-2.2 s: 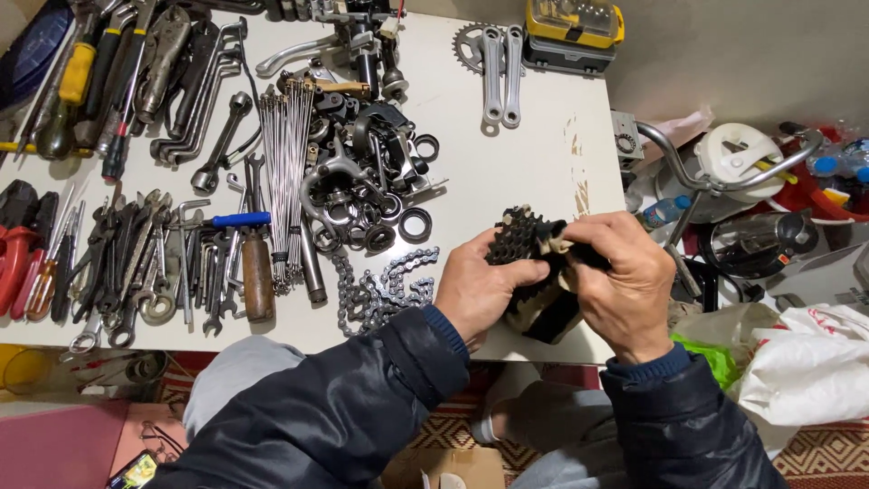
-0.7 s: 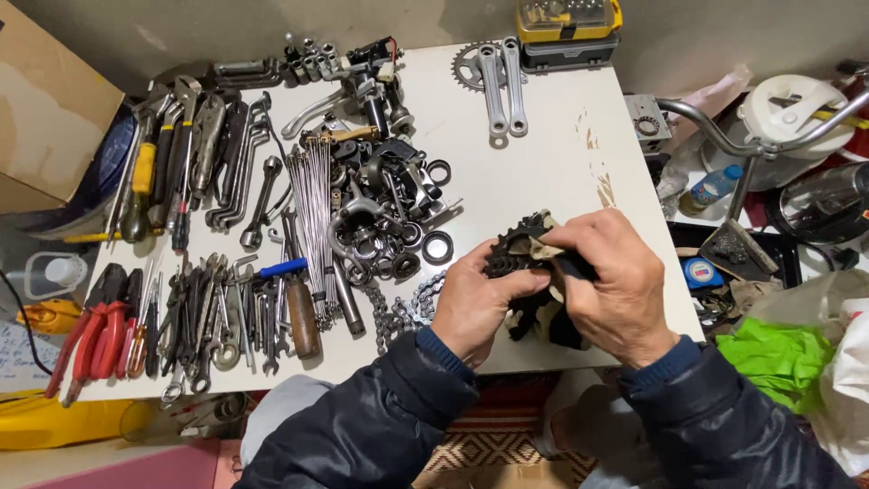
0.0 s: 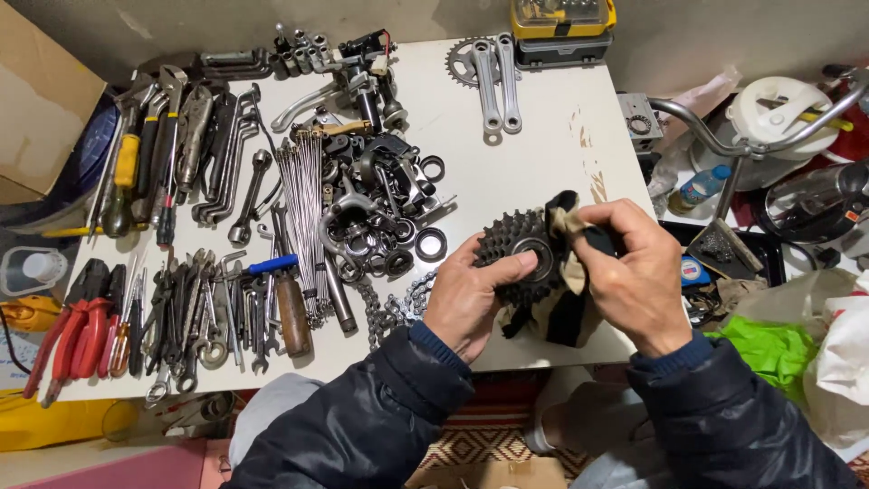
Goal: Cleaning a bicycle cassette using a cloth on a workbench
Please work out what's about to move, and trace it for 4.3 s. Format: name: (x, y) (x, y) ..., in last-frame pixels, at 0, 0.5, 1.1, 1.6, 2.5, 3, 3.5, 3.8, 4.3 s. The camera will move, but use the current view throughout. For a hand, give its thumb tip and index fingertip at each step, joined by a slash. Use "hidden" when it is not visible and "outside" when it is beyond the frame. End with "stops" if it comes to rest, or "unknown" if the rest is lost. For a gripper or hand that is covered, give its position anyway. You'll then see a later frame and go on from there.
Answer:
black bicycle cassette: (521, 255) (517, 249) (518, 247) (506, 231) (516, 245) (519, 234) (519, 235) (510, 246) (514, 249)
black and beige striped cloth: (568, 291) (560, 295) (562, 279) (552, 290) (540, 301) (533, 291) (530, 299) (562, 285) (555, 298)
left hand: (536, 256)/(519, 244) (518, 225)/(515, 229) (515, 224)/(512, 229) (497, 208)/(495, 217) (491, 220)/(505, 231) (510, 230)/(515, 228) (509, 227)/(516, 227) (479, 214)/(494, 223) (498, 214)/(498, 225)
right hand: (575, 234)/(571, 221) (566, 243)/(564, 233) (578, 216)/(578, 211) (565, 249)/(563, 236) (539, 280)/(530, 270) (529, 263)/(526, 253) (532, 276)/(523, 262) (587, 239)/(583, 226) (557, 251)/(562, 229)

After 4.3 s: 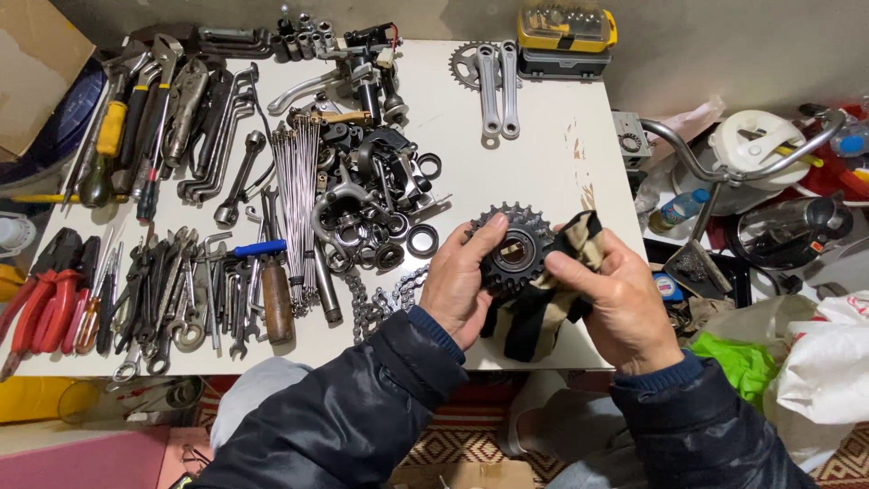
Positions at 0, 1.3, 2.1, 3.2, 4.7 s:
black bicycle cassette: (513, 250) (520, 252) (498, 254) (509, 276) (513, 260)
black and beige striped cloth: (549, 302) (535, 281) (526, 304) (534, 285) (504, 327)
left hand: (501, 214)/(498, 225) (510, 212)/(513, 231) (475, 208)/(531, 228) (521, 241)/(537, 246) (495, 229)/(523, 234)
right hand: (554, 255)/(560, 235) (509, 292)/(534, 242) (525, 293)/(517, 267) (534, 247)/(532, 230) (494, 294)/(484, 291)

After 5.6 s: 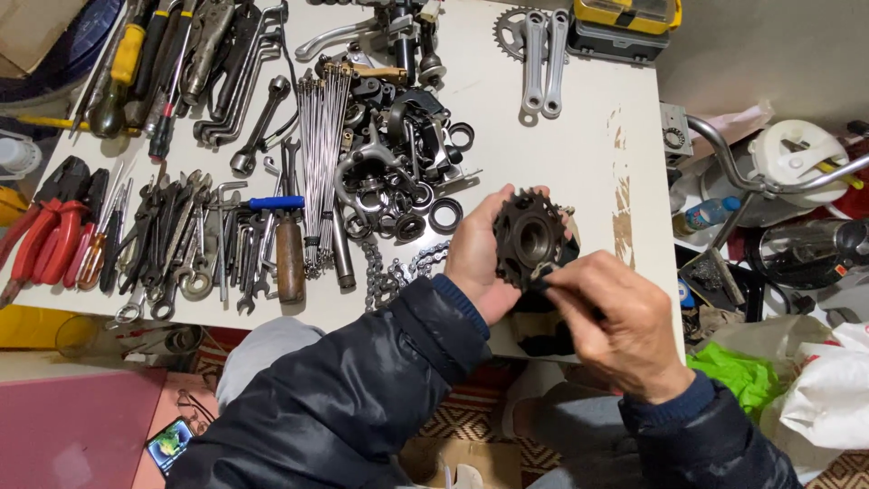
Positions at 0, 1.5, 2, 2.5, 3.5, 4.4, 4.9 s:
black bicycle cassette: (528, 239) (521, 223) (525, 225) (521, 227) (534, 223) (538, 217) (535, 237)
black and beige striped cloth: (543, 315) (533, 307) (522, 312) (514, 309) (529, 285) (529, 264) (571, 269)
left hand: (521, 188)/(556, 187) (489, 169)/(529, 172) (498, 178)/(536, 184) (491, 176)/(526, 189) (499, 179)/(541, 180) (512, 183)/(553, 175) (519, 189)/(558, 179)
right hand: (550, 287)/(542, 285) (554, 262)/(546, 242) (539, 271)/(527, 258) (532, 280)/(520, 264) (515, 273)/(505, 266) (549, 252)/(547, 232) (603, 225)/(620, 196)

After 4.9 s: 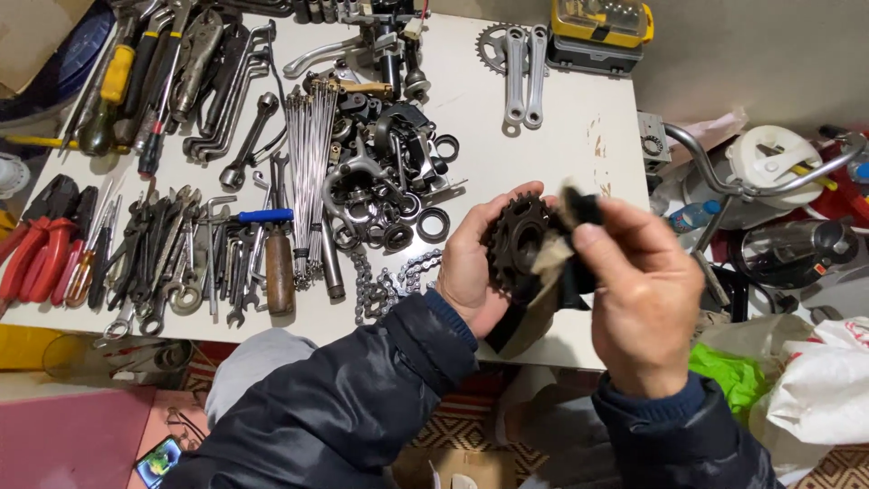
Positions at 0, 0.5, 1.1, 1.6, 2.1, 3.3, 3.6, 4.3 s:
black bicycle cassette: (520, 244) (527, 248) (510, 253) (514, 264) (513, 265) (447, 180) (496, 220) (509, 238)
black and beige striped cloth: (554, 274) (549, 287) (528, 290) (521, 305) (536, 290) (564, 272) (557, 257) (541, 291)
left hand: (502, 198)/(540, 188) (508, 201)/(549, 202) (512, 208)/(545, 210) (525, 204)/(556, 206) (520, 206)/(554, 205) (384, 143)/(431, 128) (456, 167)/(501, 169) (482, 178)/(525, 190)
right hand: (583, 231)/(598, 203) (585, 214)/(594, 197) (543, 232)/(538, 225) (539, 235)/(532, 220) (545, 244)/(548, 222) (647, 225)/(660, 216) (627, 239)/(646, 219) (579, 251)/(580, 235)

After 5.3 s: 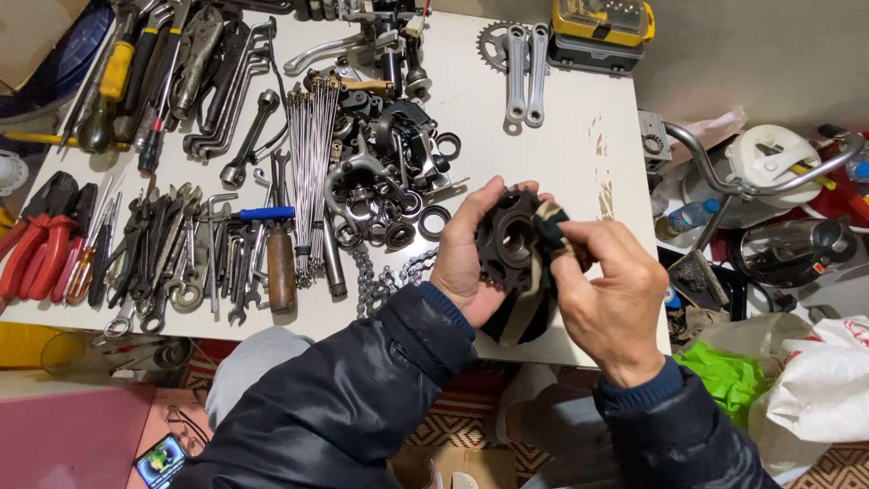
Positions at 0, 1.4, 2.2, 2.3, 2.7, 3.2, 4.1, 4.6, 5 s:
black bicycle cassette: (511, 240) (515, 257) (517, 258) (516, 257) (518, 249) (513, 258) (523, 231) (519, 237) (514, 230)
black and beige striped cloth: (535, 285) (539, 284) (539, 294) (538, 296) (540, 290) (541, 272) (509, 271) (503, 291) (494, 280)
left hand: (501, 180)/(537, 184) (513, 196)/(552, 212) (514, 191)/(548, 206) (515, 192)/(548, 205) (506, 190)/(544, 198) (516, 201)/(547, 202) (513, 211)/(537, 212) (509, 207)/(533, 208) (491, 192)/(522, 197)
right hand: (568, 246)/(554, 227) (577, 230)/(556, 199) (574, 243)/(554, 220) (576, 240)/(552, 218) (583, 246)/(564, 222) (569, 235)/(552, 208) (526, 276)/(504, 256) (521, 300)/(499, 287) (513, 279)/(492, 268)

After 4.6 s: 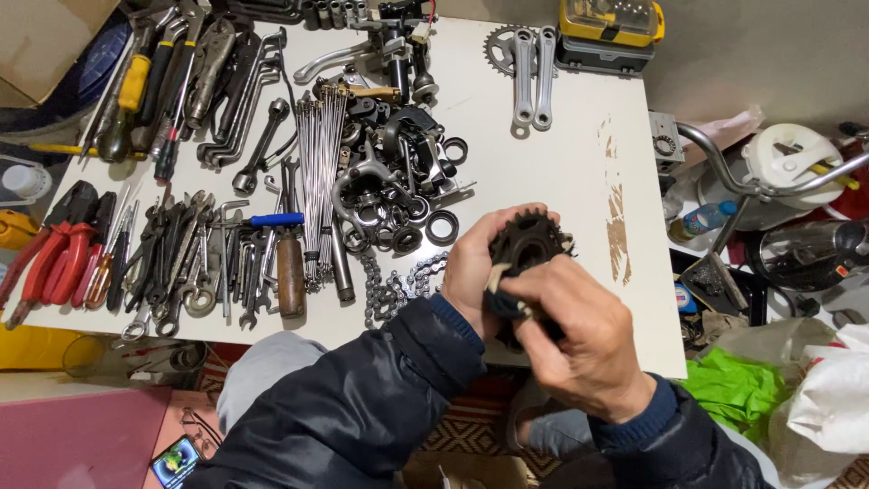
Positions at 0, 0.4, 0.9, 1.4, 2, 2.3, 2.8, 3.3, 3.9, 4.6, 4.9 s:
black bicycle cassette: (525, 242) (520, 235) (515, 234) (513, 232) (507, 237) (506, 237) (516, 235) (518, 236) (544, 234) (542, 247) (533, 253)
black and beige striped cloth: (508, 297) (498, 286) (541, 300) (522, 293) (535, 293) (534, 297) (522, 285) (545, 313) (536, 306) (542, 310) (526, 320)
left hand: (515, 212)/(540, 212) (497, 196)/(528, 201) (474, 173)/(514, 184) (483, 181)/(510, 185) (478, 181)/(512, 181) (478, 182)/(514, 181) (500, 187)/(535, 191) (564, 225)/(564, 197) (546, 215)/(553, 206) (550, 215)/(560, 206) (537, 202)/(554, 206)
right hand: (526, 306)/(503, 294) (518, 285)/(496, 274) (567, 284)/(553, 262) (537, 294)/(522, 271) (563, 273)/(548, 247) (563, 269)/(539, 249) (534, 272)/(529, 243) (539, 281)/(530, 268) (538, 291)/(523, 264) (543, 282)/(527, 262) (555, 276)/(533, 268)

